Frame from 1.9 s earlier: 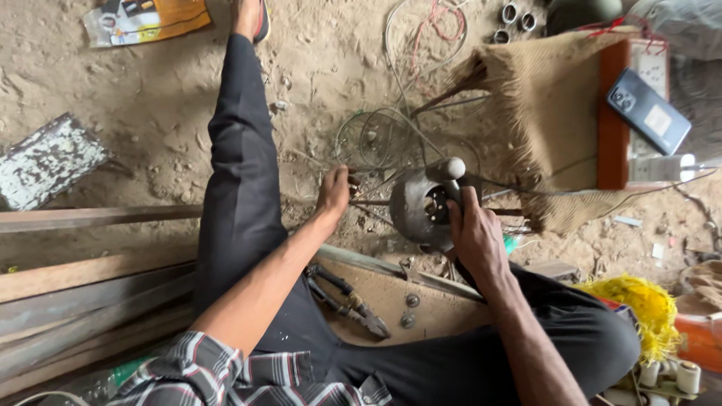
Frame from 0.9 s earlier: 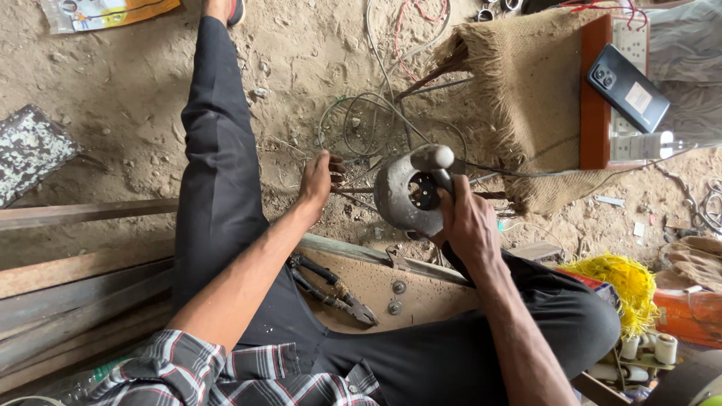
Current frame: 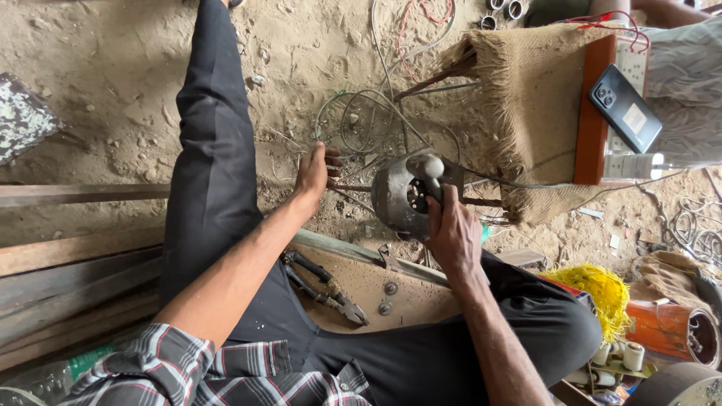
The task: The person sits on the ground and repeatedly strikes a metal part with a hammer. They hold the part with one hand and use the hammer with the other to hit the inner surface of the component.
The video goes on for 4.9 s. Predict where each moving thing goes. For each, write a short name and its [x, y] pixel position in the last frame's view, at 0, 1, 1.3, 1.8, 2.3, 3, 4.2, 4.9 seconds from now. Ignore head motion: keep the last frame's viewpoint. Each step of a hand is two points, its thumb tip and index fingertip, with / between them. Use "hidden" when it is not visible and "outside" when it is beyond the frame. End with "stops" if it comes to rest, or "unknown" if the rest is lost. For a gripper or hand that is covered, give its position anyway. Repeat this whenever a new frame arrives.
ball-peen hammer with metal handle: [435, 189] [455, 184] [421, 205] [418, 206] [419, 204] stops
left hand: [315, 147]/[335, 159] [314, 144]/[334, 158] [312, 142]/[334, 156] [313, 140]/[338, 154] [313, 140]/[337, 153] [313, 140]/[337, 158] [313, 139]/[338, 153] [304, 135]/[330, 147]
right hand: [432, 199]/[440, 195] [447, 196]/[458, 186] [416, 214]/[427, 206] [419, 214]/[429, 211] [421, 212]/[429, 213] [429, 203]/[436, 206] [425, 202]/[433, 203] [423, 201]/[435, 195]

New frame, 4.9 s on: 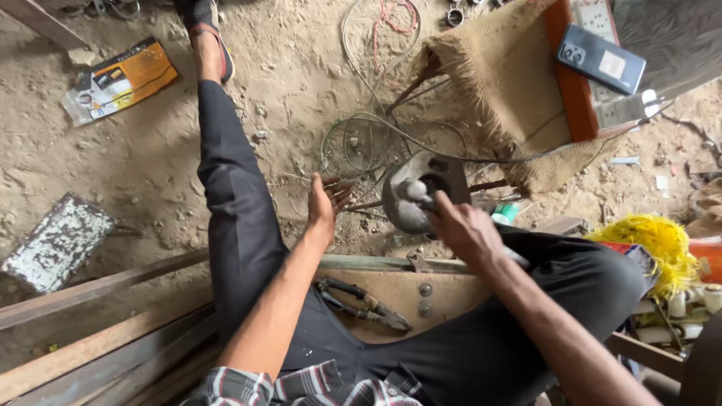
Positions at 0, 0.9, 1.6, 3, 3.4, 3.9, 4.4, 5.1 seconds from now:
ball-peen hammer with metal handle: [429, 203] [444, 166] [448, 190] [454, 216] [450, 201] [472, 185] [466, 175] [446, 180]
left hand: [312, 174]/[338, 177] [317, 170]/[345, 178] [330, 179]/[342, 183] [376, 238]/[374, 236] [346, 230]/[347, 229] [384, 176]/[382, 165] [381, 172]/[375, 161] [359, 155]/[370, 139]
right hand: [429, 204]/[439, 195] [437, 177]/[447, 177] [444, 198]/[461, 182] [446, 222]/[473, 176] [442, 206]/[470, 155] [458, 191]/[486, 143] [463, 178]/[468, 178] [447, 186]/[456, 188]

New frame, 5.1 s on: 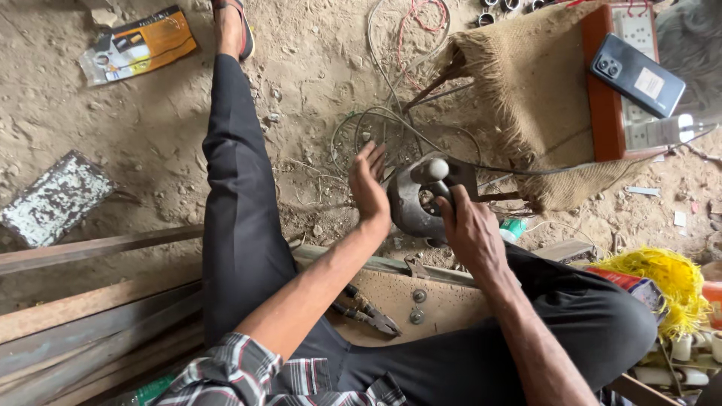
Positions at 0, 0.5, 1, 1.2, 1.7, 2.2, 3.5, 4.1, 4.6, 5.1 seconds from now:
ball-peen hammer with metal handle: [443, 192] [435, 193] [436, 196] [437, 193] [447, 189] [449, 180] [462, 176] [446, 187] [445, 189] [447, 197]
left hand: [358, 157]/[372, 142] [373, 146]/[406, 138] [377, 145]/[410, 140] [377, 146]/[411, 140] [377, 143]/[411, 138] [376, 142]/[411, 136] [376, 159]/[377, 137] [376, 143]/[415, 149] stops
right hand: [444, 198]/[453, 201] [432, 200]/[442, 203] [434, 203]/[443, 204] [433, 203]/[444, 205] [441, 195]/[450, 200] [444, 188]/[456, 191] [456, 184]/[464, 184] [438, 196]/[450, 187] [441, 199]/[452, 197] [440, 204]/[449, 202]

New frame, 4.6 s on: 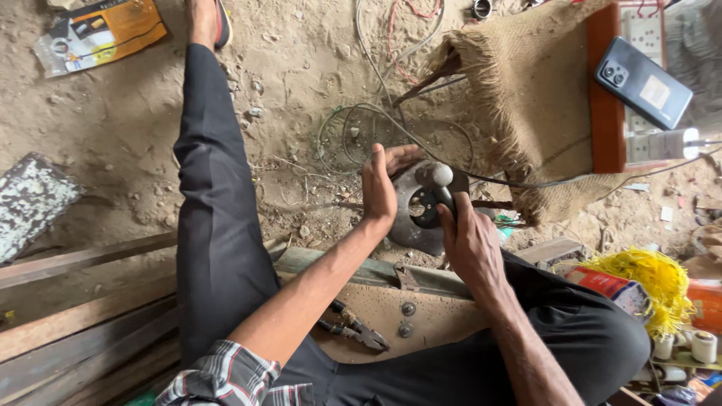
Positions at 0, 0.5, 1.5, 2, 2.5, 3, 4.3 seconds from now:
ball-peen hammer with metal handle: [446, 197] [448, 206] [454, 188] [438, 198] [442, 196] [449, 189] [440, 219]
left hand: [372, 144]/[414, 149] [367, 146]/[412, 149] [368, 149]/[411, 150] [347, 150]/[395, 146] [284, 167]/[305, 156] [288, 163]/[312, 158] [302, 160]/[328, 161]
right hand: [441, 208]/[453, 206] [440, 214]/[450, 212] [447, 201]/[457, 198] [435, 207]/[448, 211] [438, 208]/[447, 215] [442, 203]/[452, 206] [437, 228]/[450, 225]

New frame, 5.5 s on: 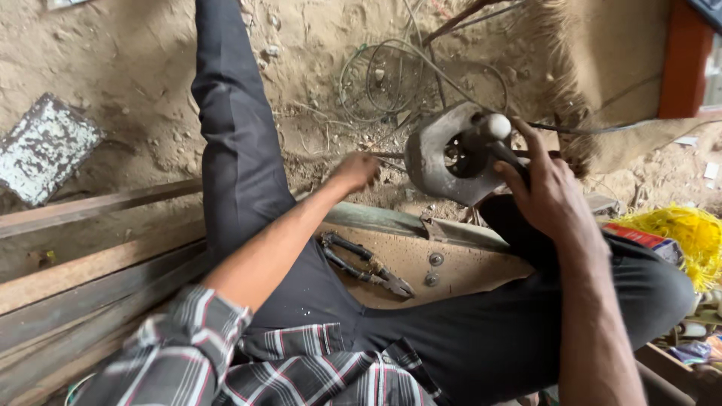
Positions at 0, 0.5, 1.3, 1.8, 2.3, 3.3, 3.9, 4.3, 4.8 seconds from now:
ball-peen hammer with metal handle: [510, 158] [492, 162] [490, 158] [518, 150] [515, 151] [508, 147] [486, 146] [514, 154] [527, 137]
small shiny metal piece: hidden hidden hidden [382, 139] [398, 149] [412, 124] [461, 114] [487, 116] [487, 116]
left hand: [379, 164]/[376, 179] [414, 193]/[409, 190] [407, 198]/[404, 199] [379, 136]/[378, 130] [396, 136]/[394, 129] [404, 124]/[402, 114] [444, 116]/[442, 99] [424, 111]/[427, 88] [431, 111]/[429, 75]
right hand: [497, 168]/[520, 123] [483, 168]/[523, 120] [482, 163]/[515, 122] [514, 155]/[543, 121] [517, 154]/[551, 121] [511, 156]/[541, 121] [492, 154]/[524, 115] [502, 159]/[515, 140] [523, 143]/[529, 138]

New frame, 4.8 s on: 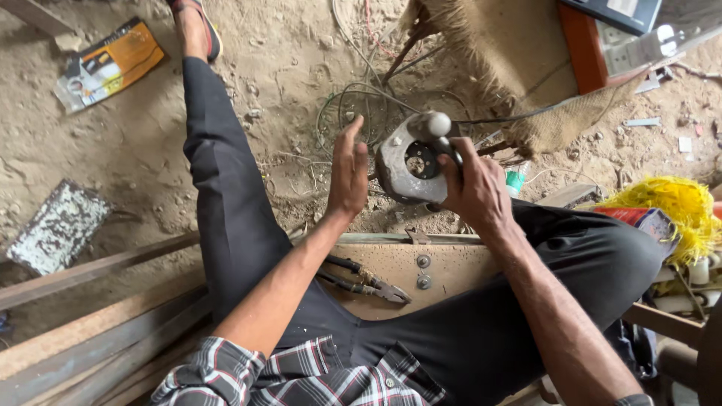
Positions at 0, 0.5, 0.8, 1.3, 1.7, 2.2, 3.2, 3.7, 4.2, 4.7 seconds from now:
ball-peen hammer with metal handle: [448, 150] [425, 157] [447, 145] [457, 145] [438, 149] [433, 145] [423, 155] [418, 163] [417, 156] [435, 152]
left hand: [358, 148]/[357, 119] [361, 108]/[399, 108] [362, 107]/[400, 108] [364, 113]/[397, 107] [361, 112]/[399, 109] stops
right hand: [445, 156]/[451, 150] [433, 159]/[437, 173] [448, 157]/[450, 152] [456, 157]/[456, 162] [442, 160]/[442, 169] [436, 154]/[444, 157] [430, 162]/[438, 171] [421, 170]/[432, 179] [426, 165]/[434, 172] [437, 163]/[443, 173]

